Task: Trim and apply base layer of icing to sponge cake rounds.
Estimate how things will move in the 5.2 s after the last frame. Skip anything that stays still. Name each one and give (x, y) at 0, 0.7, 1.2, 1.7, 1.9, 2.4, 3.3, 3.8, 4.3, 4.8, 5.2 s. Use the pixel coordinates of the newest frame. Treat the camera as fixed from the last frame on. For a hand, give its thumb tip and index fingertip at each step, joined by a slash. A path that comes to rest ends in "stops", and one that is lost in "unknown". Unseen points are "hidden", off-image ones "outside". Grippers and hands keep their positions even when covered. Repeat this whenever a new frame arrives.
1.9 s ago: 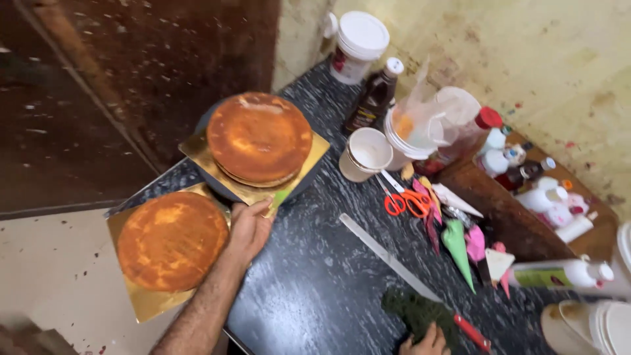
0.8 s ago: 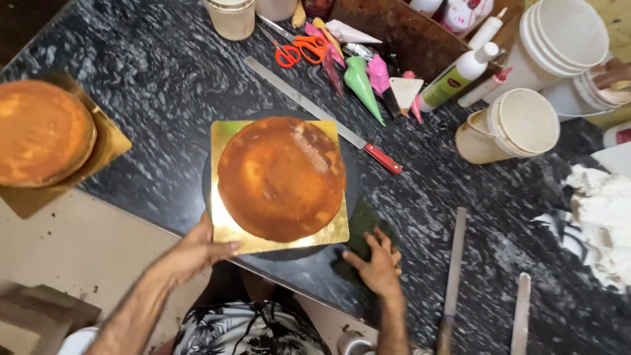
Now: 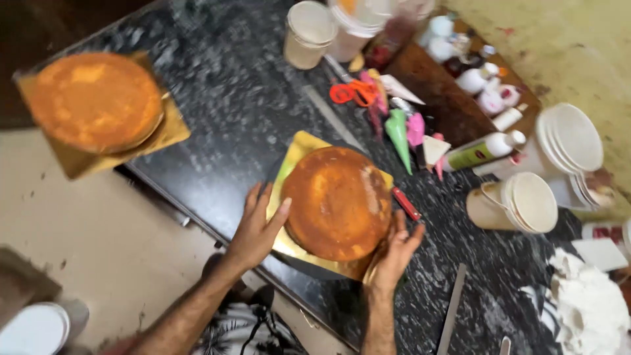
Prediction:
round sponge cake on gold board: (335, 203) (331, 212) (326, 206) (316, 199) (311, 193) (312, 193) (307, 188) (312, 189) (319, 192) (313, 200) (337, 208)
dark grey cake turntable: (330, 215) (325, 225) (320, 222) (309, 212) (307, 206) (310, 205) (306, 204) (309, 202) (311, 202) (307, 207) (329, 215)
dark green cloth: (347, 296) (347, 296) (347, 296) (347, 296) (347, 296) (347, 296) (347, 296) (347, 296) (347, 296) (375, 276) (385, 283)
left hand: (285, 206)/(268, 185) (271, 173)/(249, 144) (307, 178)/(294, 150) (357, 253)/(366, 198) (334, 271)/(367, 226) (338, 282)/(370, 228) (385, 262)/(391, 211) (392, 250)/(399, 203) (343, 290)/(382, 235) (307, 238)/(357, 252) (314, 222)/(345, 186)
right hand: (402, 232)/(418, 222) (338, 204)/(364, 167) (312, 195)/(324, 164) (431, 311)/(424, 292) (416, 325)/(417, 310) (395, 318)/(402, 302) (376, 309)/(394, 296) (364, 283)/(384, 270) (365, 331)/(366, 313) (368, 279)/(379, 274) (372, 293)/(380, 284)

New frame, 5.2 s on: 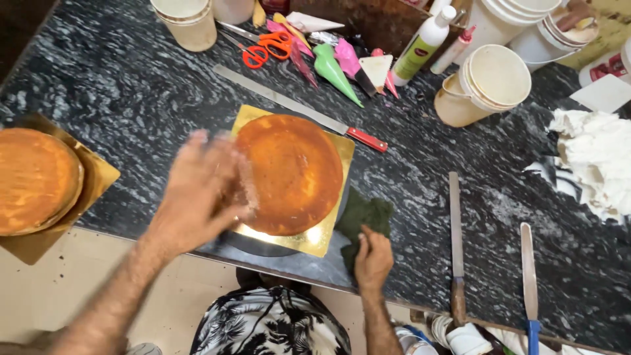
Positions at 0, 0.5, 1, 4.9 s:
round sponge cake on gold board: (287, 175) (290, 187) (268, 179) (268, 179)
dark green cloth: (365, 222) (252, 213) stops
wooden-handled palette knife: (456, 247) (456, 247) (449, 239) (425, 159)
blue-handled icing spatula: (530, 291) (530, 291) (530, 291) (576, 320)
left hand: (232, 208)/(234, 159) (209, 187)/(202, 165) (223, 250)/(229, 251) unknown
right hand: (356, 237)/(360, 225) (349, 224)/(349, 215) (424, 270)/(449, 259) (542, 347)/(552, 330)

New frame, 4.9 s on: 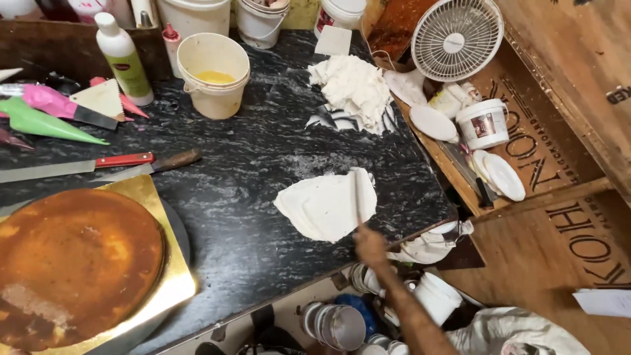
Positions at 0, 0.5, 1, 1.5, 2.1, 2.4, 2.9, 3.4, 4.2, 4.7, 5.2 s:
round sponge cake on gold board: (74, 268) (74, 268) (68, 266) (59, 261) (117, 249) (96, 252) (58, 256) (86, 262) (85, 251) (75, 256) (73, 255)
dark grey cake turntable: (94, 276) (94, 276) (83, 276) (66, 276) (125, 261) (108, 263) (76, 268) (93, 277) (91, 270) (79, 276) (79, 272)
blue-handled icing spatula: (359, 217) (288, 246) (377, 229) (311, 227) (323, 261) (345, 239) (300, 275) (172, 268) (170, 280) (159, 294) (138, 303)
right hand: (367, 248)/(366, 231) (316, 264)/(304, 241) (379, 249)/(385, 234) (320, 257)/(323, 240) (333, 292)/(328, 281) (360, 270)/(353, 246) (306, 286)/(299, 273) (197, 294)/(171, 274) (190, 314)/(170, 289) (175, 322)/(150, 293) (161, 329)/(134, 306)

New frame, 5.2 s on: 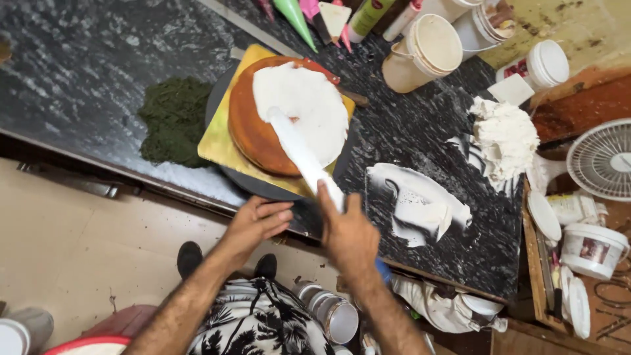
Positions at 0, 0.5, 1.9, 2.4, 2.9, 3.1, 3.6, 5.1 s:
blue-handled icing spatula: (320, 182) (319, 191) (320, 196) (334, 198) (324, 193) (343, 188) (347, 186) (353, 136)
left hand: (280, 208)/(268, 196) (241, 193)/(233, 181) (256, 195)/(242, 184) (234, 190)/(229, 183) (240, 190)/(231, 182) (215, 178)/(212, 171) (237, 192)/(224, 171) (238, 177)/(245, 168)
right hand: (318, 212)/(317, 182) (322, 225)/(313, 196) (325, 229)/(324, 197) (343, 225)/(331, 195) (334, 220)/(325, 196) (349, 228)/(348, 203) (351, 222)/(353, 195) (356, 170)/(354, 144)

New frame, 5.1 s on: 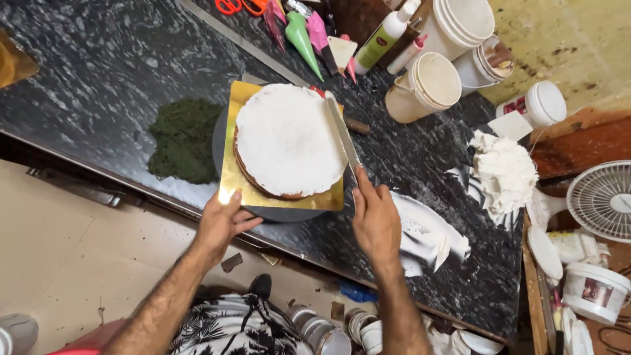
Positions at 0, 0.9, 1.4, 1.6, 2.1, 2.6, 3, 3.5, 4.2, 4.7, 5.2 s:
round sponge cake on gold board: (290, 141) (292, 138) (300, 135) (298, 139) (299, 127) (296, 142) (291, 141) (296, 131) (292, 140) (248, 135) (241, 134)
dark grey cake turntable: (283, 153) (284, 152) (291, 148) (290, 152) (289, 140) (288, 154) (284, 153) (286, 145) (280, 155) (234, 154) (226, 151)
blue-handled icing spatula: (351, 158) (343, 197) (303, 182) (366, 204) (302, 167) (365, 152) (336, 211) (339, 187) (302, 155) (279, 149) (295, 154)
left hand: (236, 190)/(245, 182) (201, 121)/(204, 125) (237, 178)/(244, 177) (224, 161)/(231, 160) (244, 181)/(255, 182) (230, 182)/(237, 180) (215, 149)/(221, 152) (300, 233)/(296, 226) (252, 201)/(256, 197) (209, 190)/(207, 177) (192, 190)/(182, 168)
right hand: (352, 191)/(352, 166) (354, 226)/(338, 198) (325, 208)/(315, 187) (373, 232)/(354, 206) (322, 192)/(310, 165) (370, 180)/(369, 158) (352, 240)/(337, 211) (349, 224)/(346, 199) (319, 186)/(309, 177) (311, 147)/(270, 152) (322, 158)/(284, 157)

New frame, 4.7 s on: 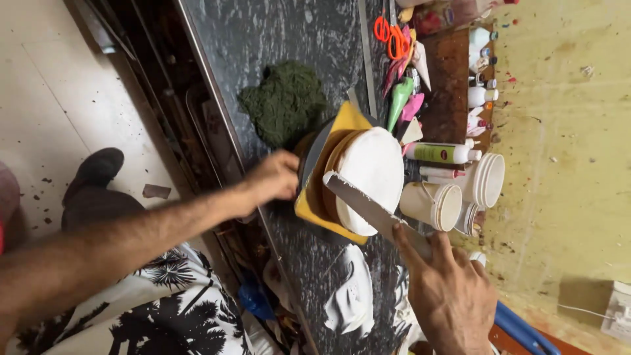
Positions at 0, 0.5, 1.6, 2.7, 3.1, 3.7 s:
round sponge cake on gold board: (365, 181) (369, 181) (378, 203) (376, 196) (386, 198) (383, 209)
dark grey cake turntable: (340, 179) (345, 177) (363, 205) (362, 198) (371, 200) (366, 208)
blue-handled icing spatula: (404, 235) (403, 244) hidden (394, 286) (378, 275) (347, 230)
left hand: (300, 185)/(299, 168) (297, 177)/(296, 147) (321, 185)/(316, 181) (346, 137)/(339, 141) (311, 259)/(309, 237) (300, 226)/(303, 188)
right hand: (432, 262)/(394, 228) (421, 270)/(392, 236) unknown

